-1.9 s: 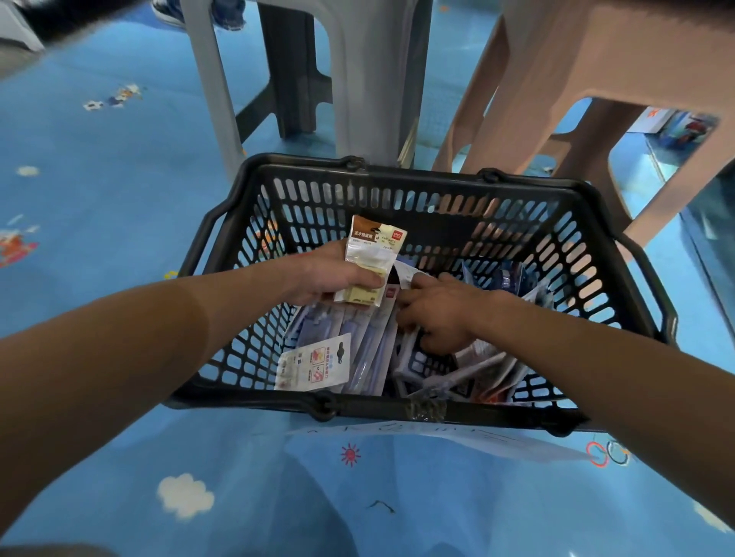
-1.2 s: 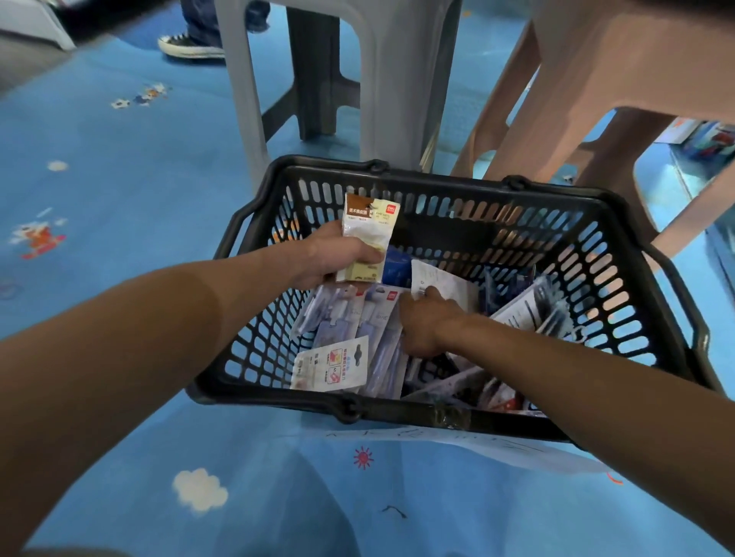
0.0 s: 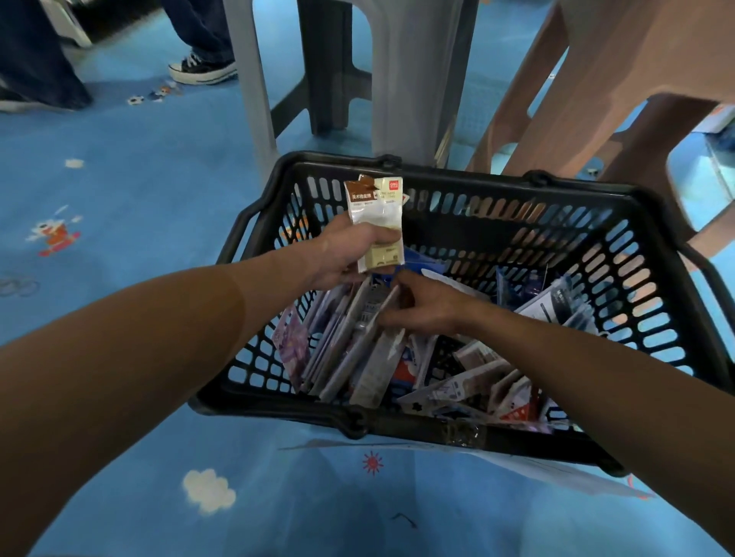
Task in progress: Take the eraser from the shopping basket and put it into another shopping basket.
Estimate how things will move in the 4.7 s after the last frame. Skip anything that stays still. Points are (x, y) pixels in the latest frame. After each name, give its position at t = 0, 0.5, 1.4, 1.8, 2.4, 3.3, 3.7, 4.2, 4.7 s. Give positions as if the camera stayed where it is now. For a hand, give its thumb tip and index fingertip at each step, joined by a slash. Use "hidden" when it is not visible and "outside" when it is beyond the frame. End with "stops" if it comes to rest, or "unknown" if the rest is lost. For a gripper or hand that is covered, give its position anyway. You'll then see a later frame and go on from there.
yellow and brown eraser packs: (377, 223) (379, 226) (366, 225) (373, 225) (397, 250) (412, 177) outside hidden hidden
left hand: (396, 236)/(390, 226) (397, 243)/(392, 230) (382, 245)/(373, 221) (390, 255)/(384, 226) (424, 261)/(419, 259) (424, 214)/(427, 194) outside unknown
right hand: (376, 317)/(382, 289) (410, 322)/(418, 324) (414, 298)/(397, 291) (448, 256)/(421, 247) (404, 205)/(404, 200) (413, 184)/(391, 163) outside unknown

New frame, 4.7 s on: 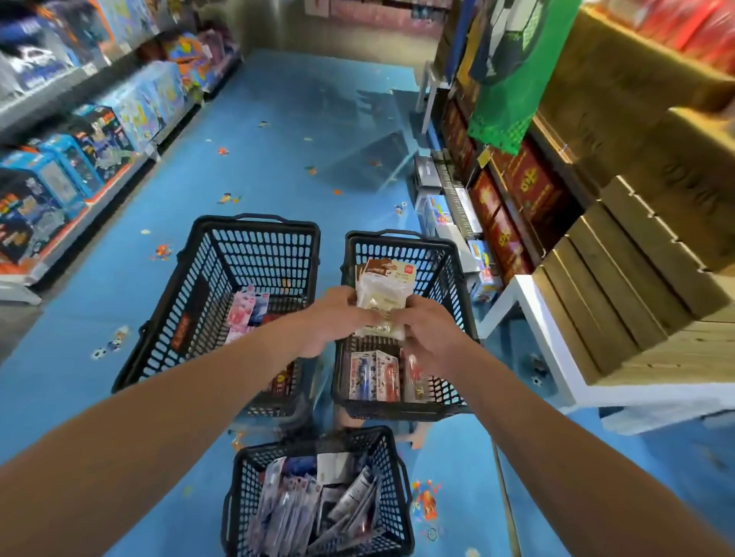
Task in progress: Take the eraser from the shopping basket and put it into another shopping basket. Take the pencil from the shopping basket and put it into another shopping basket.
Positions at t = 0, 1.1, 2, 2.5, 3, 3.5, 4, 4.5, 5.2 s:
yellow and brown eraser packs: (384, 294) (412, 309) (413, 315) (413, 315) (413, 315) hidden hidden hidden hidden
clear stationery packs with red labels: (356, 505) (356, 505) (356, 505) (356, 505) (356, 505) (356, 505) (356, 508) (344, 493) (305, 493)
white carded pack with cartoon print: hidden hidden hidden hidden hidden hidden (320, 525) (296, 536) (296, 536)
left hand: (385, 321)/(379, 306) (410, 319)/(415, 316) (397, 327)/(385, 309) (382, 420)/(383, 416) (312, 543)/(303, 540) (317, 544)/(311, 546) (323, 512)/(322, 511) (298, 511)/(293, 509) (310, 494)/(310, 491)
right hand: (386, 328)/(380, 309) (413, 318)/(412, 315) (403, 320)/(411, 312) (408, 395)/(416, 383) (371, 526)/(376, 508) (351, 538)/(355, 525) (360, 507)/(345, 490) (348, 492)/(348, 486) (334, 497)/(320, 496)

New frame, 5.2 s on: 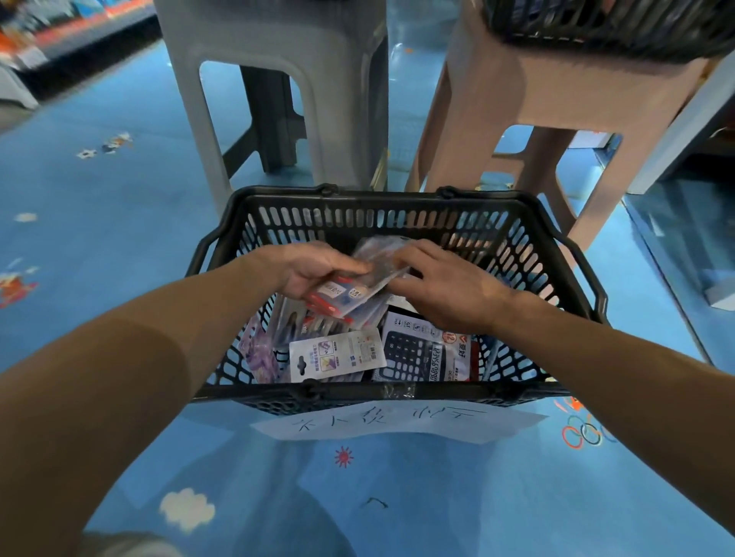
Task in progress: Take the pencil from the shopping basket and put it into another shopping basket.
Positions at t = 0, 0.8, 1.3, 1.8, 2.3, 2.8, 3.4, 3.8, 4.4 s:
blue ruler set pack: hidden (420, 309) (391, 284) (407, 270) (378, 274) (380, 276) (385, 267) (405, 235) (399, 216)
clear stationery packs with red labels: (359, 283) (350, 269) (371, 262) (364, 263) (378, 280) (366, 265) (382, 270) (416, 241) (420, 216)
left hand: (371, 276)/(368, 289) (359, 272)/(356, 262) (406, 245)/(409, 273) (378, 242)/(382, 258) (376, 260)/(388, 289) (392, 277)/(392, 273) (395, 280)/(406, 272) (406, 270)/(403, 276) (398, 279)/(396, 264)
right hand: (419, 291)/(391, 282) (443, 274)/(439, 271) (418, 239)/(418, 214) (438, 239)/(441, 232) (408, 235)/(410, 241) (407, 231)/(448, 220) (396, 238)/(400, 232) (406, 219)/(408, 211) (390, 235)/(391, 210)

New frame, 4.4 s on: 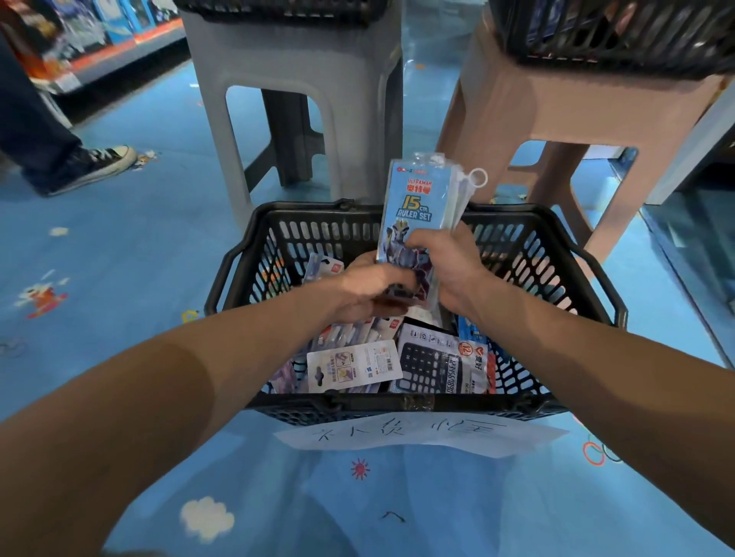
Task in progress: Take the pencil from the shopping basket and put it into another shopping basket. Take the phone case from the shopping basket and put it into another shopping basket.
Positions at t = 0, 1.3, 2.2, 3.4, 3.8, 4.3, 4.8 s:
blue ruler set pack: (416, 230) hidden outside outside outside outside hidden
clear stationery packs with red labels: (436, 230) hidden outside hidden hidden hidden hidden

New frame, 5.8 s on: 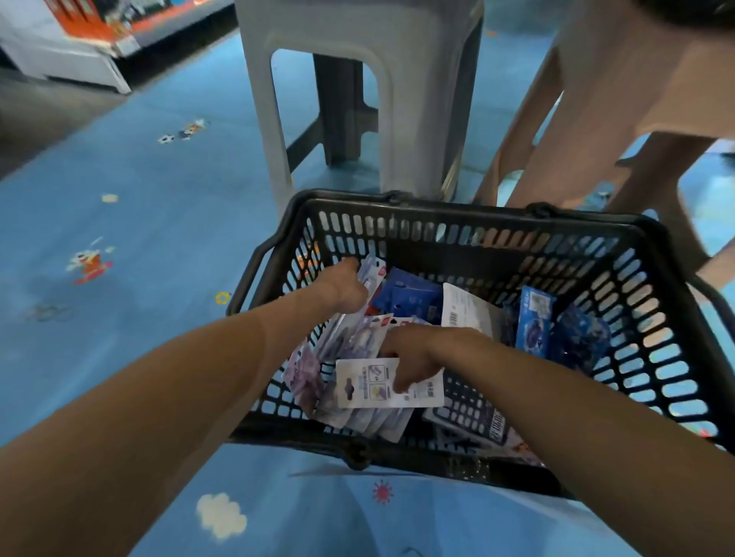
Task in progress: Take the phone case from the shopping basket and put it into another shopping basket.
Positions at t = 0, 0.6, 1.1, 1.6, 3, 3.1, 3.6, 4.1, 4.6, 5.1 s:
lavender card holder blister packs: (362, 339) (365, 339) (363, 344) (355, 350) (358, 364) (358, 360) (395, 289) (445, 290) (442, 285) (458, 275)
white carded pack with cartoon print: (389, 382) hidden hidden hidden hidden hidden (362, 404) stops
purple cartoon blister pack: (303, 376) (449, 364) (465, 411) stops
left hand: (357, 285)/(354, 275) (355, 275)/(348, 264) (346, 283)/(329, 251) (343, 292)/(328, 261) (347, 307)/(332, 280) (344, 301)/(332, 277) (343, 253)/(351, 235) (419, 224)/(453, 264) (444, 225)/(436, 238) (422, 250)/(448, 266)
right hand: (392, 387)/(387, 365) (477, 381)/(448, 355) (403, 351)/(401, 353) (377, 352)/(377, 348) (356, 339)/(373, 315) (360, 332)/(379, 314) (438, 276)/(441, 250) (463, 264)/(456, 239) (458, 234)/(429, 248) (442, 287)/(441, 257)

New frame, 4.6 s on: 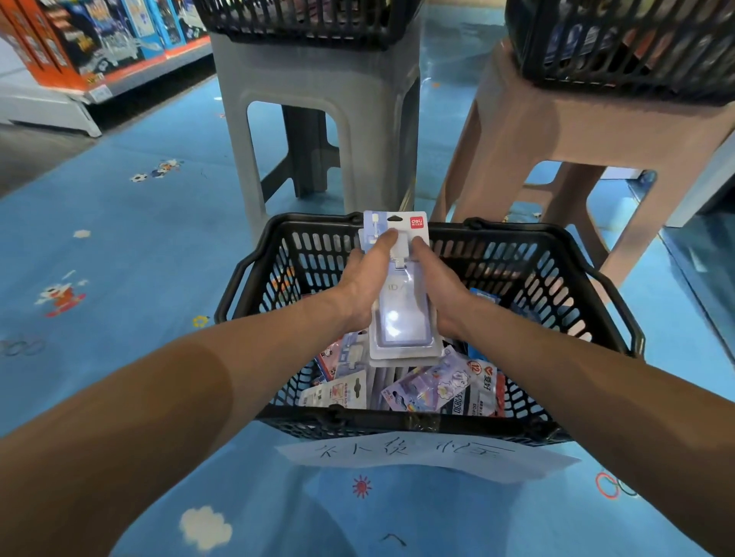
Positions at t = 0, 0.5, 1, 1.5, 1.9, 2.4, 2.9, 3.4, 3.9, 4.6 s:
lavender card holder blister packs: (402, 289) (414, 279) (448, 297) (446, 305) (448, 304) (428, 309) (410, 290) (436, 260) (408, 254) (363, 274)
left hand: (397, 236)/(394, 249) (382, 258)/(404, 270) (359, 342)/(366, 320) (364, 348)/(387, 317) (343, 341)/(360, 317) (363, 299)/(364, 294) (375, 224)/(373, 243) (352, 178)/(391, 224) (425, 240)/(427, 235) (383, 271)/(359, 245)
right hand: (410, 243)/(388, 257) (400, 287)/(398, 263) (434, 309)/(435, 286) (433, 316)/(431, 294) (435, 314)/(434, 293) (426, 327)/(410, 304) (413, 310)/(395, 283) (430, 263)/(420, 244) (402, 261)/(421, 221) (436, 344)/(409, 326)

